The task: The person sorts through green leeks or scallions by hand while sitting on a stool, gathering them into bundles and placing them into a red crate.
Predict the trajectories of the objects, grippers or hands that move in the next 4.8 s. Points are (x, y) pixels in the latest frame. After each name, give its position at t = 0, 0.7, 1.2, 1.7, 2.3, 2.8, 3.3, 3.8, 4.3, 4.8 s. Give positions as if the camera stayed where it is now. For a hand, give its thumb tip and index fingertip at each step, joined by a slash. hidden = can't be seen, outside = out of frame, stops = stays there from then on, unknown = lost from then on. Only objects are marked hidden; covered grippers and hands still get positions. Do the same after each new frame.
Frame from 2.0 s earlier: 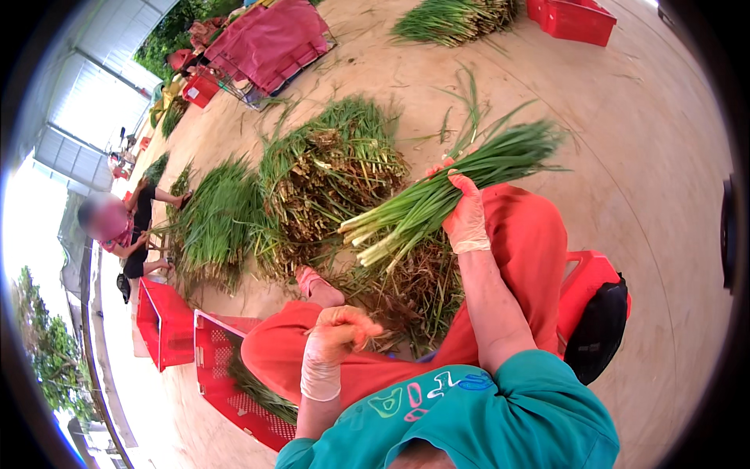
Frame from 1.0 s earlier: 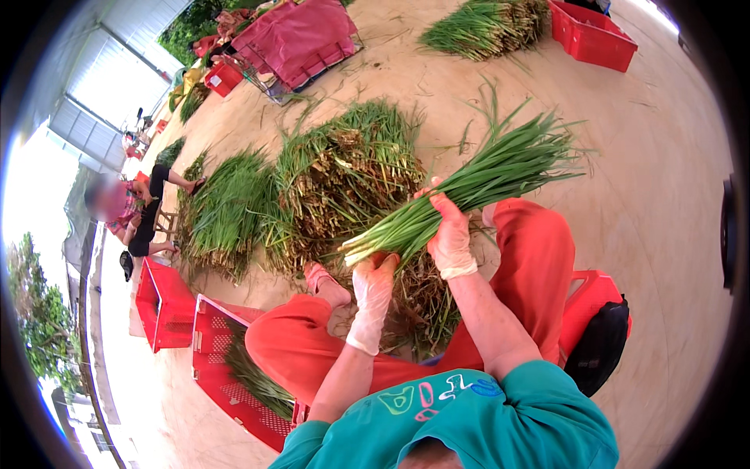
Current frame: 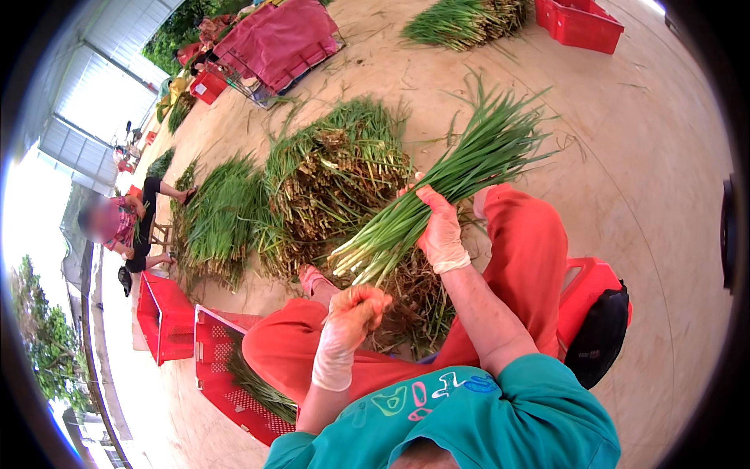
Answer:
bunch of green scallions: (439, 190) (453, 172) (428, 190) (427, 185) (424, 191) (441, 181) (433, 180) (431, 182) (437, 180) (444, 181)
left hand: (379, 297)/(383, 298) (377, 267)/(380, 270) (363, 286)/(356, 271) (321, 278)/(320, 271) (350, 276)/(352, 273) (345, 278)/(339, 268) (368, 267)/(366, 262) (353, 271)/(357, 269) (329, 289)/(334, 294) (355, 311)/(356, 309)
right hand: (422, 189)/(417, 176) (408, 194)/(408, 173) (432, 175)/(425, 162) (433, 170)/(426, 163) (413, 189)/(410, 183) (425, 177)/(427, 171) (414, 185)/(416, 180) (412, 186)/(413, 181) (429, 171)/(422, 164) (443, 164)/(433, 155)

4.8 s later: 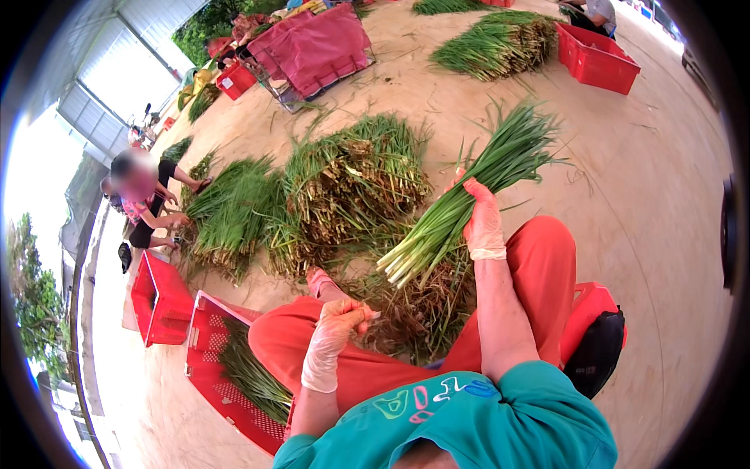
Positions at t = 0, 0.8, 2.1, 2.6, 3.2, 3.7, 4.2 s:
bunch of green scallions: (465, 197) (477, 207) (374, 225) (392, 226) (391, 241) (391, 249) (391, 250)
left hand: (368, 310)/(369, 309) (369, 310)/(360, 279) (364, 251)/(383, 246) (383, 258)/(387, 259) (370, 255)/(373, 257) (341, 252)/(345, 256) (353, 255)/(354, 256)
right hand: (466, 181)/(458, 172) (493, 189)/(466, 170) (416, 291)/(405, 282) (426, 288)/(422, 279) (433, 292)/(433, 289) (442, 291)/(447, 284) (443, 290)/(448, 282)

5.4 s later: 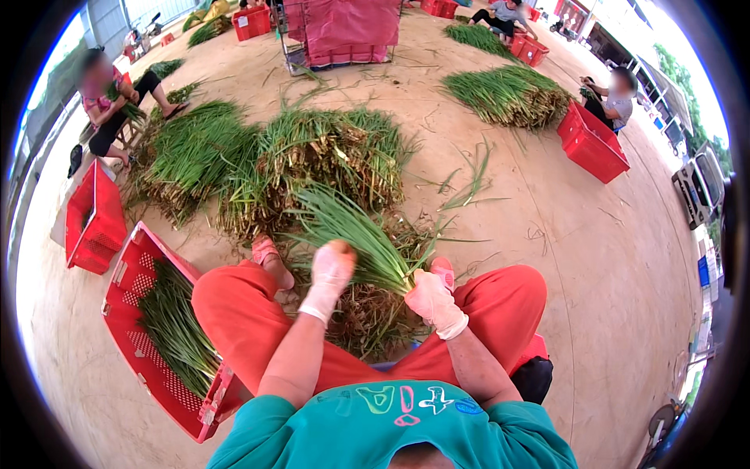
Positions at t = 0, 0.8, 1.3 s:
bunch of green scallions: (361, 243) (346, 257) (358, 233)
left hand: (349, 251)/(345, 253) (388, 270)/(384, 276) (334, 262)/(338, 264)
right hand: (410, 290)/(412, 287) (393, 298)/(393, 293) (386, 285)/(383, 278)

